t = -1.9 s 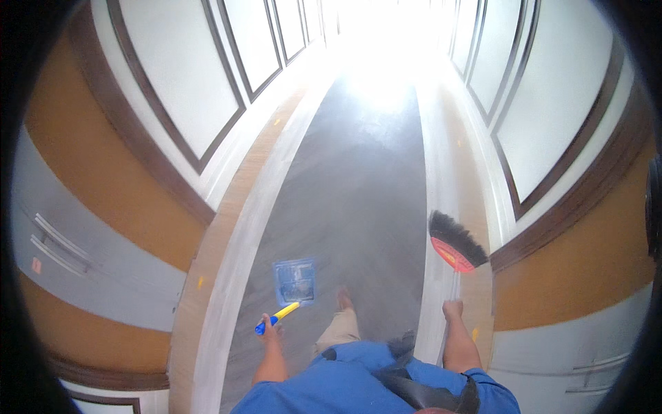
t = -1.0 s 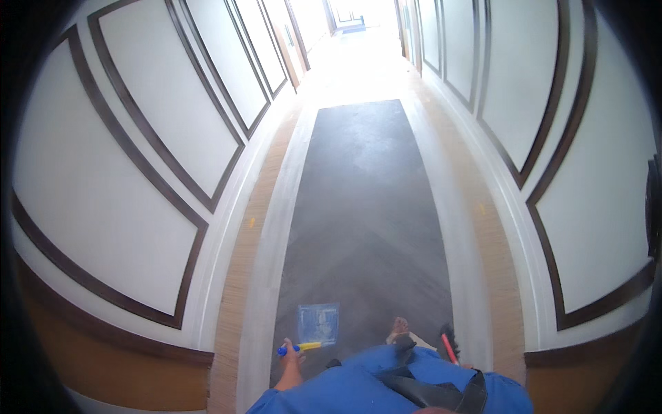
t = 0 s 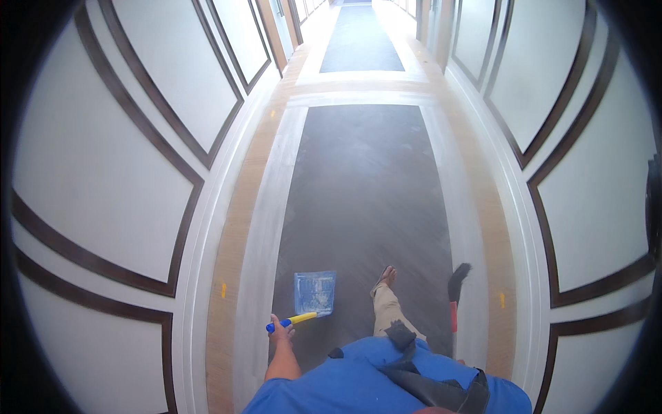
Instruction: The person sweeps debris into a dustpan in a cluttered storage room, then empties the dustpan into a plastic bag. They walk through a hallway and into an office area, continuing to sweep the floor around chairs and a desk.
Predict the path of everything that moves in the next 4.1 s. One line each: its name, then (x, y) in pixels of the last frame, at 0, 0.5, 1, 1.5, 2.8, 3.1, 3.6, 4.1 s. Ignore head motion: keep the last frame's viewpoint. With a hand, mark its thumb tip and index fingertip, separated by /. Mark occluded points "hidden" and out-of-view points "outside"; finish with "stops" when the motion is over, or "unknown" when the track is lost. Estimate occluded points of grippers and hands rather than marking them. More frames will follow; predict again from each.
blue dustpan with yellow handle: (314, 295) (301, 203) (306, 145) (319, 87) (335, 43) (331, 42) (333, 32) (335, 24)
red broom with black bristles: (454, 312) (421, 164) (406, 164) (393, 118) (381, 54) (372, 40) (375, 40) (370, 27)
left hand: (271, 314)/(279, 323) (268, 225)/(276, 237) (277, 151)/(282, 162) (292, 92)/(295, 101) (315, 42)/(317, 47) (313, 42)/(315, 47) (316, 31)/(317, 35) (321, 24)/(323, 28)
right hand: (448, 361)/(453, 365) (428, 199)/(433, 201) (418, 187)/(425, 193) (398, 128)/(403, 132) (383, 56)/(384, 59) (377, 44)/(378, 45) (372, 42)/(375, 44) (370, 29)/(372, 30)

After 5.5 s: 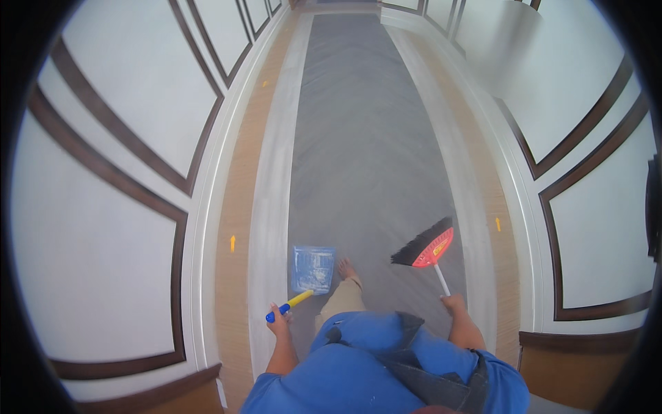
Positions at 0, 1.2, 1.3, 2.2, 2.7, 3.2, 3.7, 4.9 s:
blue dustpan with yellow handle: (312, 271) (331, 92) (329, 82) (318, 34) (322, 17) (325, 4) (328, 0) outside
red broom with black bristles: (433, 248) (413, 91) (408, 82) (381, 38) (378, 28) (367, 13) (363, 1) outside
left hand: (271, 304)/(276, 308) (303, 102)/(308, 113) (304, 86)/(308, 98) (298, 37)/(302, 43) (302, 14)/(303, 20) (309, 3)/(311, 7) outside/(316, 1) outside
right hand: (440, 299)/(446, 305) (429, 111)/(436, 117) (422, 100)/(429, 107) (390, 43)/(393, 44) (382, 31)/(385, 34) (373, 13)/(376, 16) (368, 3)/(371, 5) outside

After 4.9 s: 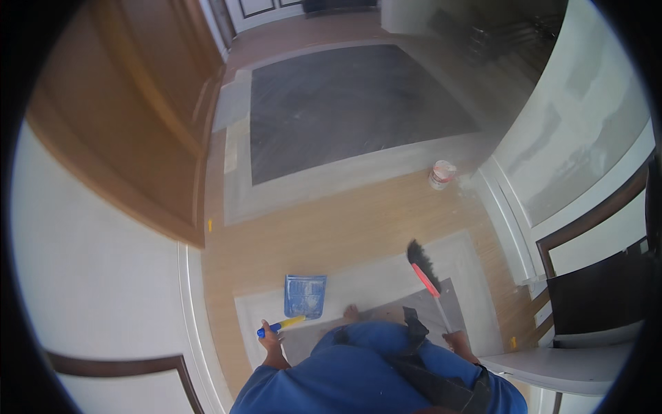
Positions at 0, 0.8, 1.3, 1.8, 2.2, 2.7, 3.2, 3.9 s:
blue dustpan with yellow handle: (304, 298) (331, 128) (334, 96) (333, 62) (335, 51) (354, 30) (356, 20) (348, 13)
red broom with black bristles: (425, 278) (405, 136) (407, 115) (400, 84) (389, 52) (403, 48) (397, 35) (385, 30)
left hand: (262, 320)/(272, 327) (291, 149)/(294, 159) (306, 100)/(309, 109) (311, 65)/(314, 73) (316, 52)/(319, 59) (336, 28)/(337, 34) (343, 19)/(345, 23) (336, 11)/(336, 15)
right hand: (443, 337)/(451, 340) (430, 165)/(435, 170) (422, 136)/(428, 141) (413, 89)/(415, 92) (400, 61)/(404, 64) (408, 48)/(411, 51) (406, 36)/(408, 38) (390, 29)/(392, 31)

